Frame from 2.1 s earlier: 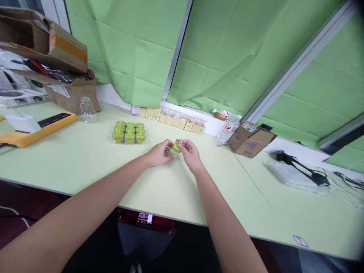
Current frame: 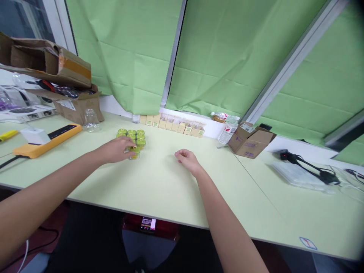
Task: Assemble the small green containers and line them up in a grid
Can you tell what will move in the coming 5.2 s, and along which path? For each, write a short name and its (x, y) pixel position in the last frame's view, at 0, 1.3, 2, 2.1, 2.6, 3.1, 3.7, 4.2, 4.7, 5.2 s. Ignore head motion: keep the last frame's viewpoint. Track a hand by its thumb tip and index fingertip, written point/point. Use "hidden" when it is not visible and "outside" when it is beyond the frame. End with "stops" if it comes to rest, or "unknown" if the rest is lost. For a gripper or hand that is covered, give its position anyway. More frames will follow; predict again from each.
green container lid: (135, 150) (136, 148) (136, 148) (136, 148) (136, 148) (136, 148) (136, 148) (136, 148) (147, 150) (180, 153)
clear plastic cup: (134, 155) (136, 154) (136, 154) (136, 154) (136, 154) (136, 154) (136, 154) (136, 154) (146, 155) (177, 155)
left hand: (137, 153)/(137, 149) (175, 154)/(175, 144) (178, 153)/(175, 145) (176, 151)/(171, 148) (174, 155)/(168, 159) (168, 157)/(170, 162) (168, 152)/(173, 153) unknown
right hand: (176, 154)/(176, 156) (181, 154)/(181, 151) (184, 155)/(181, 150) (185, 155)/(180, 150) (186, 159)/(181, 158) (184, 159)/(179, 158) (178, 154)/(175, 153) (138, 143)/(138, 143) (150, 148)/(150, 148) (182, 149)/(183, 150)

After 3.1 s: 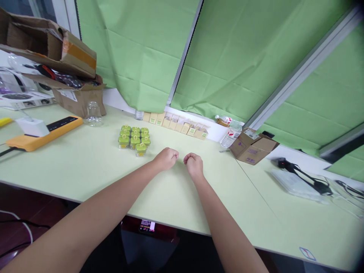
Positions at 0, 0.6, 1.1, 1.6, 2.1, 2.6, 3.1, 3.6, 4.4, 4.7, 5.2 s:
green container lid: (141, 148) (141, 148) (141, 148) (152, 150) (186, 155) (178, 155) (188, 153) (184, 151) (177, 157) stops
clear plastic cup: (141, 153) (141, 153) (141, 153) (152, 155) (183, 158) (175, 158) (167, 148) (165, 148) stops
left hand: (173, 158)/(175, 164) (174, 154)/(179, 155) unknown
right hand: (189, 161)/(184, 161) (184, 156)/(180, 155) (145, 143)/(145, 142) (156, 148)/(155, 148) (187, 151)/(189, 152) (182, 150)/(183, 152) (190, 146)/(187, 150) (179, 154)/(181, 152) (178, 159)/(178, 159) stops

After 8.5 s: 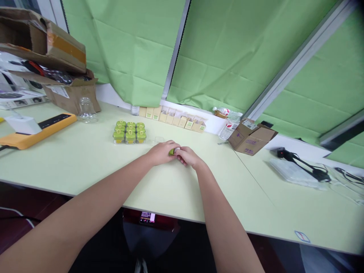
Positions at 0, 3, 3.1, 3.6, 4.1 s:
green container lid: (172, 152) (172, 151) (171, 151) (170, 147) (171, 144)
left hand: (176, 156)/(182, 151) (176, 156)/(178, 149) (176, 156)/(178, 149) (175, 151)/(179, 145) (174, 150)/(177, 140)
right hand: (175, 153)/(177, 156) (138, 236)/(143, 233) (139, 263)/(140, 259) (171, 146)/(173, 146) (180, 151)/(179, 147)

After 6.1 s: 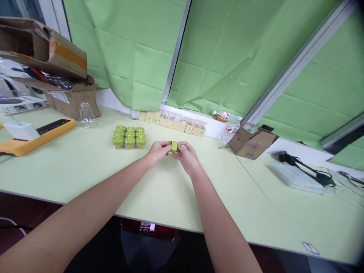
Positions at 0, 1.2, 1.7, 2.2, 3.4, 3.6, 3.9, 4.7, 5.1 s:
green container lid: (174, 146) (176, 148) (175, 148) (173, 146) (177, 154) (175, 158) stops
left hand: (174, 147)/(173, 149) (176, 148)/(172, 152) (175, 147)/(172, 152) (173, 146)/(171, 150) (168, 149)/(169, 149) (169, 152)/(171, 151) (170, 156)/(173, 155) (182, 164)/(181, 157) (177, 166)/(180, 156)

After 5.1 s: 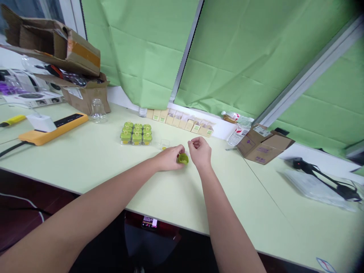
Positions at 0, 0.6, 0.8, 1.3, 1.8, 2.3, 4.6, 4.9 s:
green container lid: (183, 159) (177, 146) (178, 147) (179, 146) (178, 147) (180, 144) (180, 145) (176, 145)
left hand: (182, 165)/(186, 156) (179, 151)/(183, 143) (180, 152)/(184, 144) (179, 152)/(185, 142) (179, 152)/(186, 143) (177, 146)/(179, 140) (175, 144)/(178, 142) (173, 141)/(177, 143)
right hand: (190, 141)/(191, 143) (183, 145)/(183, 144) (183, 146)/(182, 146) (182, 147)/(180, 146) (182, 147)/(178, 149) (182, 145)/(180, 142) outside (179, 142)/(180, 136)

